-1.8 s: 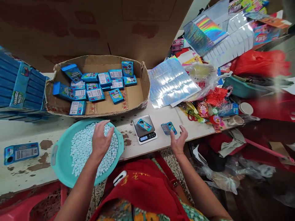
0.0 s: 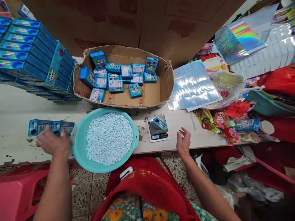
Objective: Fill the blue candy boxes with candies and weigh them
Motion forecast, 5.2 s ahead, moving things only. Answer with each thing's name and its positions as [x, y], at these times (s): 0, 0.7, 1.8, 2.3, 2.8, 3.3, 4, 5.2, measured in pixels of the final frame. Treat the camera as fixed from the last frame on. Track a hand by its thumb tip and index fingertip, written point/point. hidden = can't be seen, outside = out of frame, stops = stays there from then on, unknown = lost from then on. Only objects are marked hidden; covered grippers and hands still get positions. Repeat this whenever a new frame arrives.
blue candy box: [159, 124] [159, 124] [127, 129] outside [22, 141] stops
blue candy box: [135, 90] [135, 90] [135, 90] [133, 91] [132, 92] [121, 127] [126, 124] [130, 129]
left hand: [69, 128]/[59, 123] [108, 125]/[109, 129] [121, 134]/[123, 122] outside [8, 148]/outside [106, 141]/[105, 130] [108, 158]/[100, 133] [90, 137]/[94, 136]
right hand: [179, 133]/[182, 128] [177, 132]/[177, 130] [124, 137]/[124, 127] unknown

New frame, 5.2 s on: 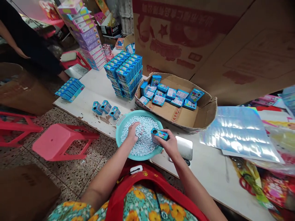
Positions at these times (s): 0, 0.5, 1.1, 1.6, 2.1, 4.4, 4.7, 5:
blue candy box: [159, 135] [149, 133] [150, 130] [150, 129] [152, 127] hidden [139, 136] [149, 129]
left hand: [140, 122]/[139, 124] [141, 115]/[140, 119] [141, 110]/[142, 117] [142, 111]/[143, 116] [135, 111]/[140, 113] unknown
right hand: [156, 136]/[160, 132] [146, 135]/[148, 130] [145, 132]/[148, 127] [145, 131]/[147, 126] [148, 131]/[152, 125] unknown

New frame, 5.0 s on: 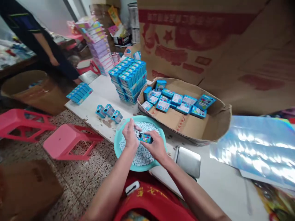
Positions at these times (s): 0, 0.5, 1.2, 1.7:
blue candy box: [145, 138] [148, 135] [185, 143] [204, 155]
blue candy box: [163, 106] [163, 106] [163, 106] [165, 111]
left hand: [130, 120]/[134, 127] [138, 117]/[138, 125] [156, 104]/[155, 101] [166, 112]/[167, 106]
right hand: [141, 142]/[143, 135] [143, 139]/[146, 132] [184, 145]/[189, 141] [202, 157]/[216, 156]

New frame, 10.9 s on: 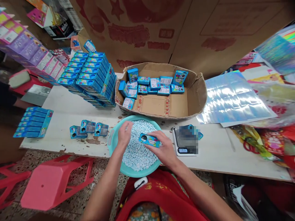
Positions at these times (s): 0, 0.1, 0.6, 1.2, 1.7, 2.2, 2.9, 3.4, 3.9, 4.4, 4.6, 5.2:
blue candy box: [150, 141] [153, 140] [151, 144] [143, 144] [143, 144] [142, 141] [163, 150] [217, 170] [224, 170] [220, 168] [217, 169] [216, 176]
handful of pale blue candies: hidden hidden [135, 136] [133, 141] [133, 139] [136, 138] [133, 139] hidden hidden hidden hidden hidden
left hand: [133, 123]/[134, 125] [141, 126]/[140, 124] [140, 134]/[137, 136] [126, 130]/[127, 134] [126, 126]/[130, 132] [130, 125]/[135, 134] [134, 135]/[134, 134] [193, 133]/[194, 134] [199, 126]/[203, 127] [159, 133]/[156, 134] [152, 138]/[149, 134] [194, 131]/[198, 123]
right hand: [145, 143]/[147, 134] [149, 144]/[151, 135] [149, 148]/[151, 140] [139, 149]/[139, 141] [139, 146]/[140, 138] [137, 144]/[139, 136] [160, 156]/[163, 144] [216, 171]/[217, 165] [225, 172]/[225, 166] [220, 169]/[220, 163] [216, 169]/[216, 164] [215, 176]/[216, 171]

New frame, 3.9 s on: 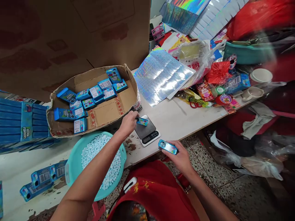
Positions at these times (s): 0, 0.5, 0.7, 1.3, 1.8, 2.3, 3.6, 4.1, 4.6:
blue candy box: [142, 122] [142, 122] [142, 122] [140, 121] [133, 125] [56, 204] [91, 165] [72, 177] [55, 187]
blue candy box: [168, 147] [164, 147] [162, 149] [165, 155] [159, 149] [133, 136] [133, 136] [133, 136] [135, 133]
left hand: [135, 120]/[140, 118] [101, 148]/[102, 150] [100, 155]/[99, 152] [130, 128]/[131, 119] [131, 133]/[126, 125] [38, 218]/[32, 213] [59, 193]/[58, 176] unknown
right hand: [164, 150]/[166, 144] [160, 150]/[162, 143] [157, 152]/[160, 145] [160, 158]/[163, 151] [155, 152]/[159, 145] [125, 141]/[133, 124] [72, 184]/[78, 168] [142, 150]/[148, 148] [143, 139]/[149, 130]

